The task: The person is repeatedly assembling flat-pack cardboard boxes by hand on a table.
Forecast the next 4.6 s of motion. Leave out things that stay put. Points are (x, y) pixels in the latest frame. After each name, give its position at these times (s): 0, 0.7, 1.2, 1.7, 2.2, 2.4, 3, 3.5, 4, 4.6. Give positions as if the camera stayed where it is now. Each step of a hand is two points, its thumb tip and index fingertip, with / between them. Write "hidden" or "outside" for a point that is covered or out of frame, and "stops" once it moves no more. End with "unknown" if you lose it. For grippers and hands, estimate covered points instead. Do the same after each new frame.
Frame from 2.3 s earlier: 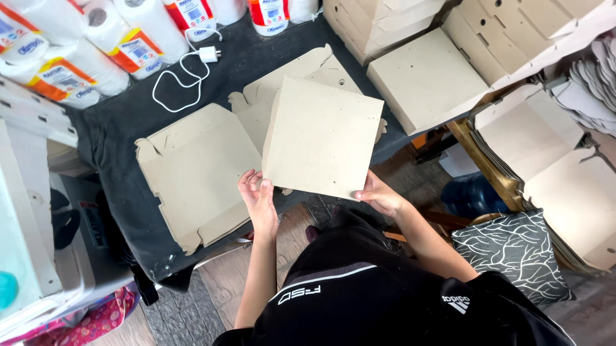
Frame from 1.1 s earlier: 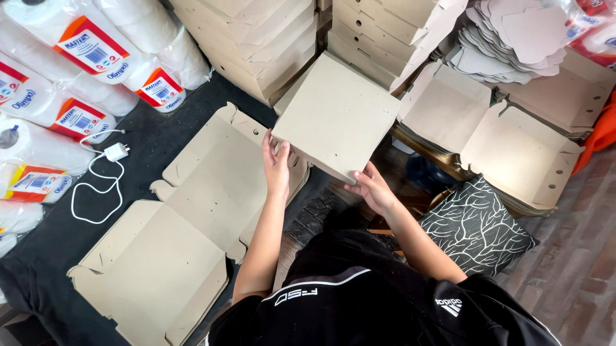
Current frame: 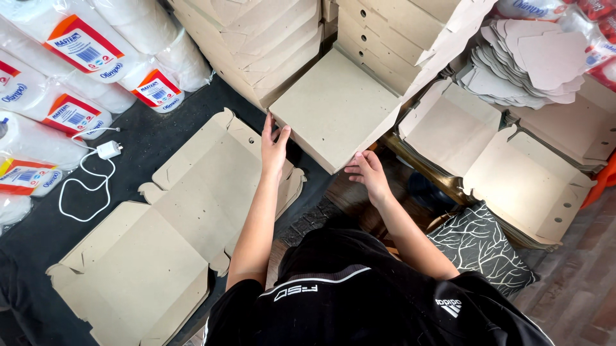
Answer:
fold-up cardboard pizza box blank: (179, 229) (179, 229) (179, 229) (179, 229) (182, 228) (183, 225) (184, 227) (180, 242) stops
left hand: (289, 127)/(268, 113) (290, 125)/(269, 116) (294, 158)/(280, 143) (283, 227)/(278, 195) (265, 225)/(261, 208) (260, 218)/(260, 208) (246, 223)/(251, 210) (236, 249)/(242, 238) (237, 263)/(236, 254) (264, 270)/(229, 235)
right hand: (358, 153)/(354, 155) (358, 147)/(355, 149) (341, 168)/(336, 171) (323, 178)/(320, 179) (298, 197)/(295, 198) (295, 200)/(292, 201) (287, 200)/(287, 189) (278, 192)/(269, 167) (248, 210)/(243, 176) (236, 242)/(241, 231)

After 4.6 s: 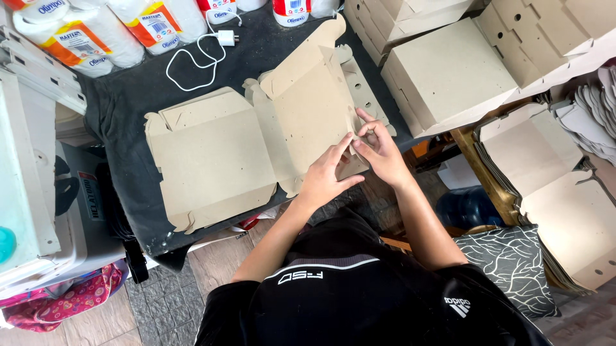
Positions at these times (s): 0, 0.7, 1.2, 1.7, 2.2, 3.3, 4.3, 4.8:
left hand: (363, 178)/(347, 133) (355, 166)/(348, 137) (353, 170)/(338, 138) (337, 182)/(321, 150) (326, 194)/(316, 165) (329, 183)/(328, 172) (331, 181)/(324, 175) (305, 183)/(299, 174)
right hand: (354, 141)/(360, 134) (356, 138)/(365, 134) (345, 143)/(357, 131) (347, 90)/(338, 81) (312, 30)/(298, 28) (275, 53)/(275, 58) (287, 51)/(291, 70) (325, 36)/(316, 23)

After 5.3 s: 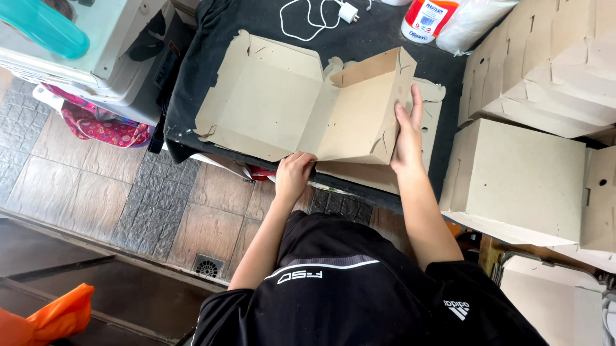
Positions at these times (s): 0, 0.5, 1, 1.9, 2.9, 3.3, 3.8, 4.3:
fold-up cardboard pizza box blank: (316, 113) (327, 122) (334, 130) (308, 125) (304, 126) (304, 124) (301, 127) (308, 124)
left hand: (312, 163)/(315, 162) (336, 165)/(334, 164) (357, 159)/(359, 150) (351, 163)/(351, 157) (344, 166)/(335, 173) (342, 166)/(333, 166) (346, 170)/(336, 175) (351, 164)/(338, 164)
right hand: (402, 103)/(418, 85) (388, 147)/(379, 125) (335, 186)/(371, 132) (348, 171)/(358, 136) (346, 167)/(354, 136) (348, 168)/(360, 137) (349, 165)/(361, 138) (346, 163)/(363, 134)

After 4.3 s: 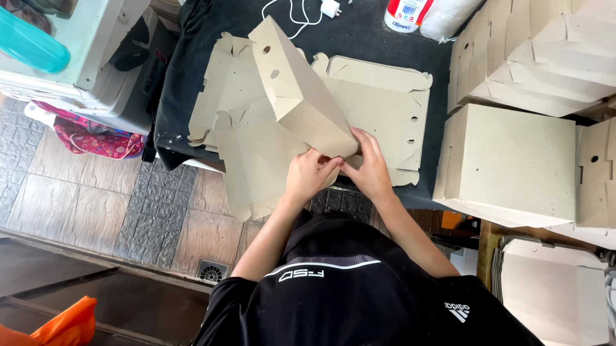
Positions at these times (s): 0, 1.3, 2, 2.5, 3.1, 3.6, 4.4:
fold-up cardboard pizza box blank: (296, 123) (337, 108) (329, 103) (333, 101) (330, 100) (326, 109) (332, 110)
left hand: (342, 159)/(330, 161) (274, 171)/(271, 169) (274, 163)/(263, 155) (299, 163)/(297, 149) (330, 157)/(323, 145) (338, 163)/(327, 138) (349, 162)/(342, 138)
right hand: (337, 159)/(352, 128) (359, 136)/(382, 120) (358, 149)/(364, 149) (357, 151)/(352, 147) (330, 164)/(327, 152) (329, 169)/(327, 167) (334, 171)/(342, 170)

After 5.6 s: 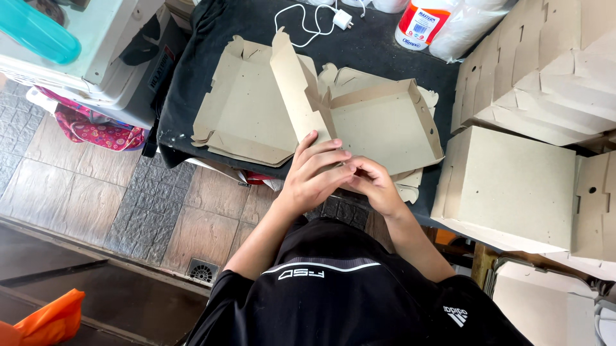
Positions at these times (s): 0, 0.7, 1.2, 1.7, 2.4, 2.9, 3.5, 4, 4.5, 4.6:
fold-up cardboard pizza box blank: (337, 120) (340, 118) (343, 114) (346, 114) (348, 114) (354, 111) (340, 108) (326, 93) (314, 104) (316, 103)
left hand: (352, 176)/(355, 167) (357, 157)/(349, 131) (357, 157)/(363, 142) (363, 157)/(366, 144) (363, 157)/(370, 144) (364, 151)/(346, 116) (322, 138)/(307, 110) (292, 143)/(270, 97) (253, 158)/(238, 119) (247, 161)/(233, 123)
right hand: (347, 177)/(344, 170) (353, 161)/(348, 157) (355, 159)/(353, 156) (352, 165)/(352, 159) (350, 171)/(350, 164) (341, 163)/(342, 167) (326, 171)/(318, 148) (313, 150)/(297, 130) (317, 117)/(318, 94) (335, 90)/(345, 75)

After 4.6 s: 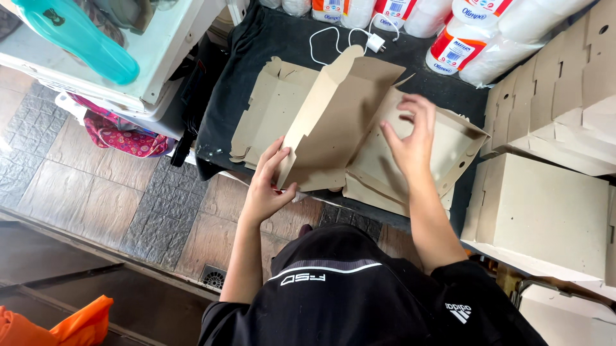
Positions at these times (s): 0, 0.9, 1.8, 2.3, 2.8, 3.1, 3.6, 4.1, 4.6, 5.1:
fold-up cardboard pizza box blank: (368, 133) (362, 138) (372, 142) (373, 146) (372, 152) (370, 149) (386, 156) (381, 151) stops
left hand: (296, 183)/(289, 149) (284, 175)/(265, 149) (294, 158)/(289, 136) (301, 157)/(289, 135) (297, 151)/(281, 137) (290, 152)/(282, 133) (311, 168)/(320, 146) (380, 128)/(403, 111) (384, 137)/(394, 130) (391, 130)/(398, 113)
right hand: (385, 120)/(397, 107) (366, 104)/(342, 109) (370, 118)/(351, 114) (371, 121)/(353, 117) (362, 126)/(349, 124) (377, 131)/(366, 118) (420, 135)/(427, 117) (411, 141)/(418, 118) (402, 146)/(409, 123) (405, 145)/(414, 117)

